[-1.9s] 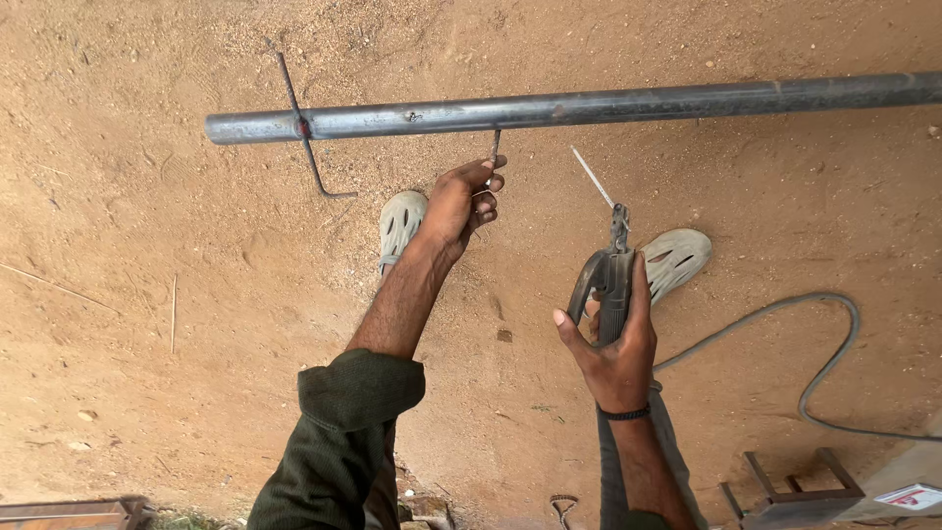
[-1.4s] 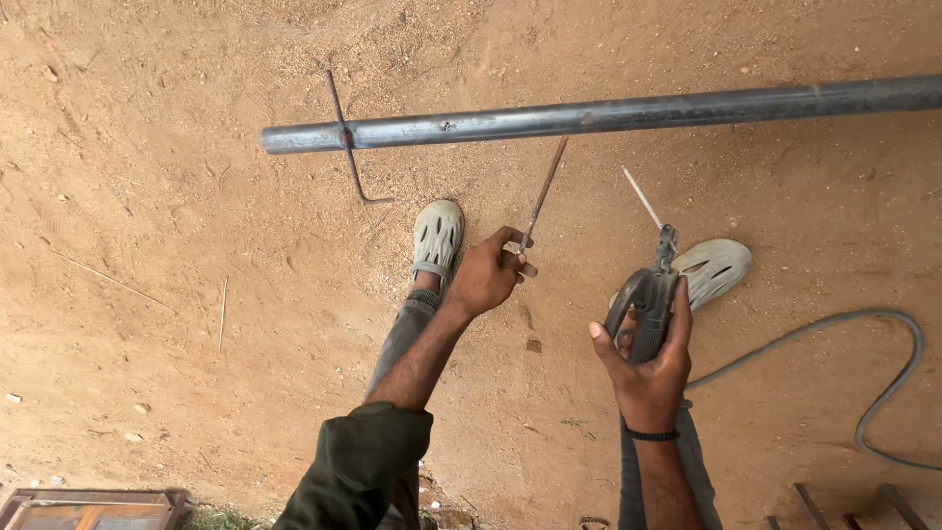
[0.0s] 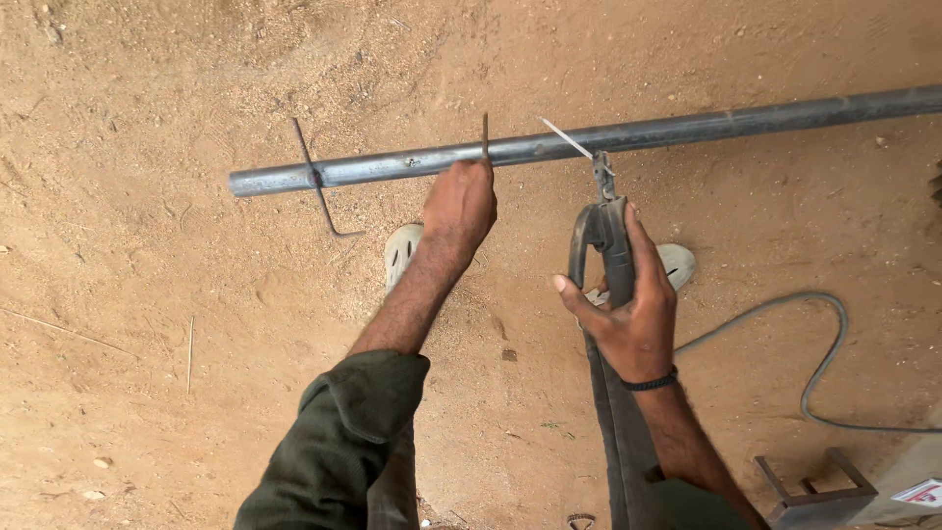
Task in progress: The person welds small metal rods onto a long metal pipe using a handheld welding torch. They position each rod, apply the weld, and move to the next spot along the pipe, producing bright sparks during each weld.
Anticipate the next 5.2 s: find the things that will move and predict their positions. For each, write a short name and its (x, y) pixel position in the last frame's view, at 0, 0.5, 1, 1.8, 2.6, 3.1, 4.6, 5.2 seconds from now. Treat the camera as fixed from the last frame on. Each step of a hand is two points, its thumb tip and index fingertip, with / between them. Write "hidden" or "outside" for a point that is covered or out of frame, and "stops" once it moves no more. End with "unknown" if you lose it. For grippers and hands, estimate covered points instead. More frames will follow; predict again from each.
black welding electrode holder: (608, 241) (555, 144) (521, 174) (480, 188) (482, 182) (472, 184) (471, 177) (472, 187)
thin rusty metal rod: (486, 147) (447, 147) (425, 151) (421, 145) stops
left hand: (480, 182)/(481, 172) (436, 195)/(438, 178) (423, 195)/(424, 183) (420, 190)/(416, 185) (422, 193)/(418, 186) (419, 186)/(417, 185) (421, 185)/(417, 187) (416, 193)/(415, 189)
right hand: (556, 281)/(632, 202) (513, 197)/(579, 98) (490, 232)/(541, 147) (457, 251)/(492, 158) (460, 252)/(491, 150) (451, 247)/(486, 155) (448, 241)/(483, 144) (451, 246)/(485, 152)

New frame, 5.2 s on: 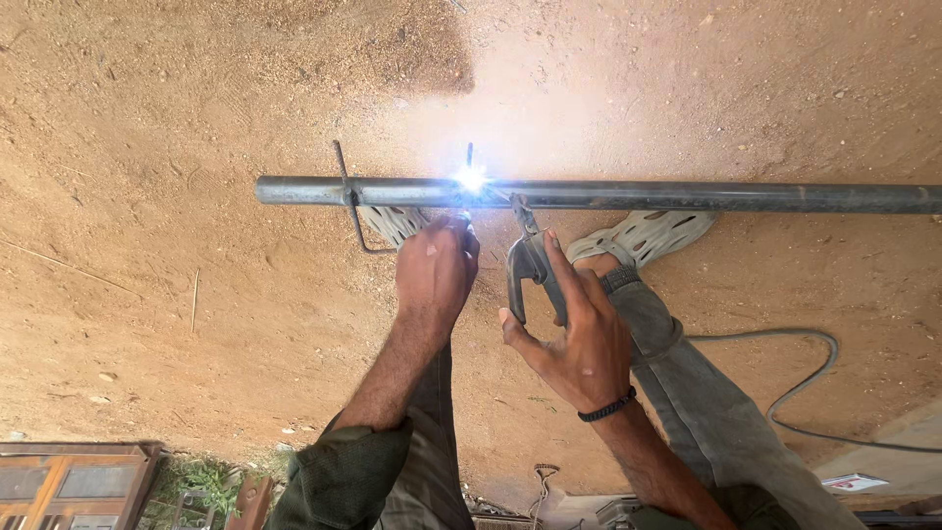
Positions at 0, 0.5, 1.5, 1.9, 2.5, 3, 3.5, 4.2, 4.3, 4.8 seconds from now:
black welding electrode holder: (534, 264) (544, 261) (533, 262) (533, 262) (532, 263) (533, 262) (550, 267) stops
right hand: (504, 318)/(555, 232) (506, 320)/(567, 234) (503, 317)/(553, 235) (502, 320)/(553, 236) (499, 322)/(552, 237) (499, 315)/(554, 234) (516, 305)/(568, 236) stops

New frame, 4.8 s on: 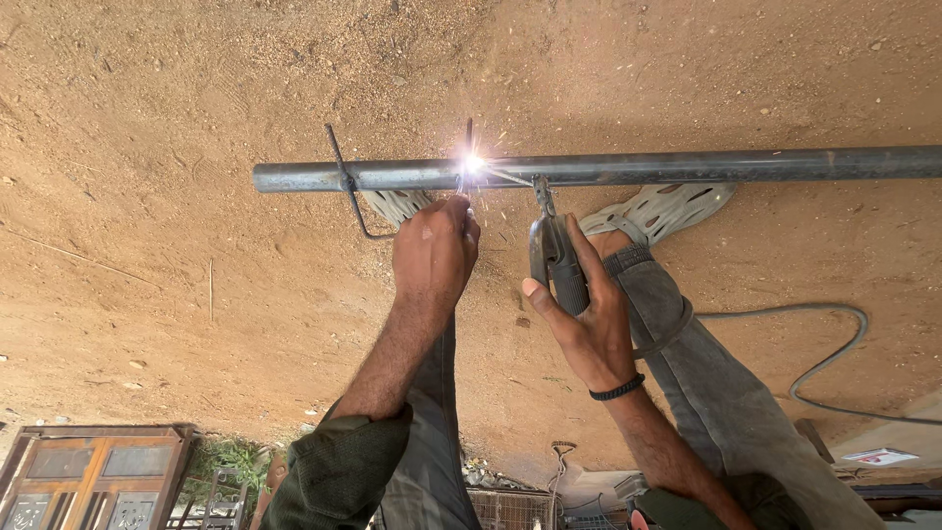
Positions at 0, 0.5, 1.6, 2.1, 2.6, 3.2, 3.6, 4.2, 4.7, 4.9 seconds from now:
right hand: (526, 289)/(573, 222) (523, 288)/(570, 221) (517, 286)/(565, 218) stops

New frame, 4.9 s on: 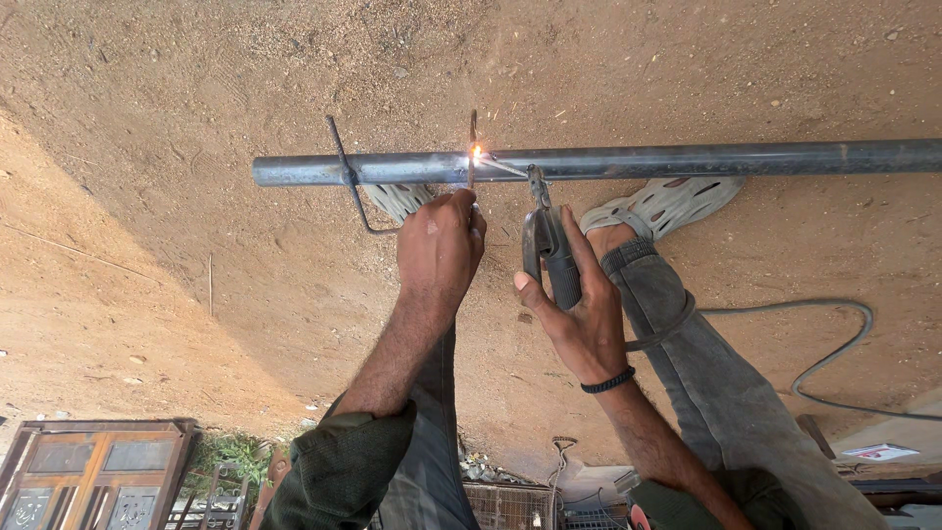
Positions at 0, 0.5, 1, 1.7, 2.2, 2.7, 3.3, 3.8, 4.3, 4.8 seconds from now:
black welding electrode holder: (549, 244) (606, 242) (523, 334) (493, 264) (489, 260) (493, 263) stops
thin rusty metal rod: (473, 153) (472, 191) stops
left hand: (471, 210)/(466, 204) (487, 244)/(461, 210) (527, 371)/(510, 349) stops
right hand: (518, 283)/(571, 212) (536, 291)/(644, 209) (495, 402)/(525, 311) (474, 317)/(487, 236) (474, 318)/(483, 233) (475, 314)/(495, 227) (474, 316)/(499, 229) stops

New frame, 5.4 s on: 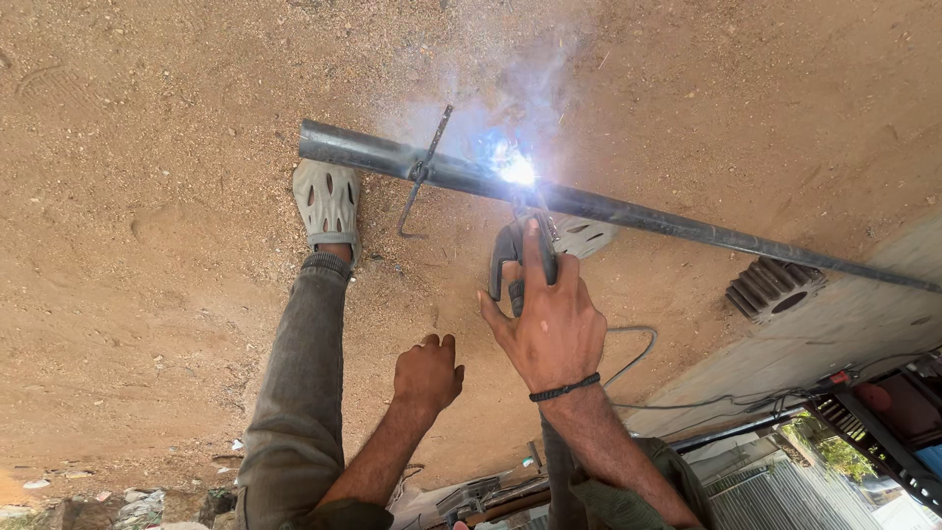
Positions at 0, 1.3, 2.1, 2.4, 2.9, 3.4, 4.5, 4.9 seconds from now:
right hand: (484, 298)/(534, 225) (481, 306)/(530, 233) (482, 310)/(530, 237) (486, 315)/(533, 243) (491, 316)/(530, 245) (491, 313)/(530, 244) (489, 315)/(527, 243) (485, 319)/(524, 250)

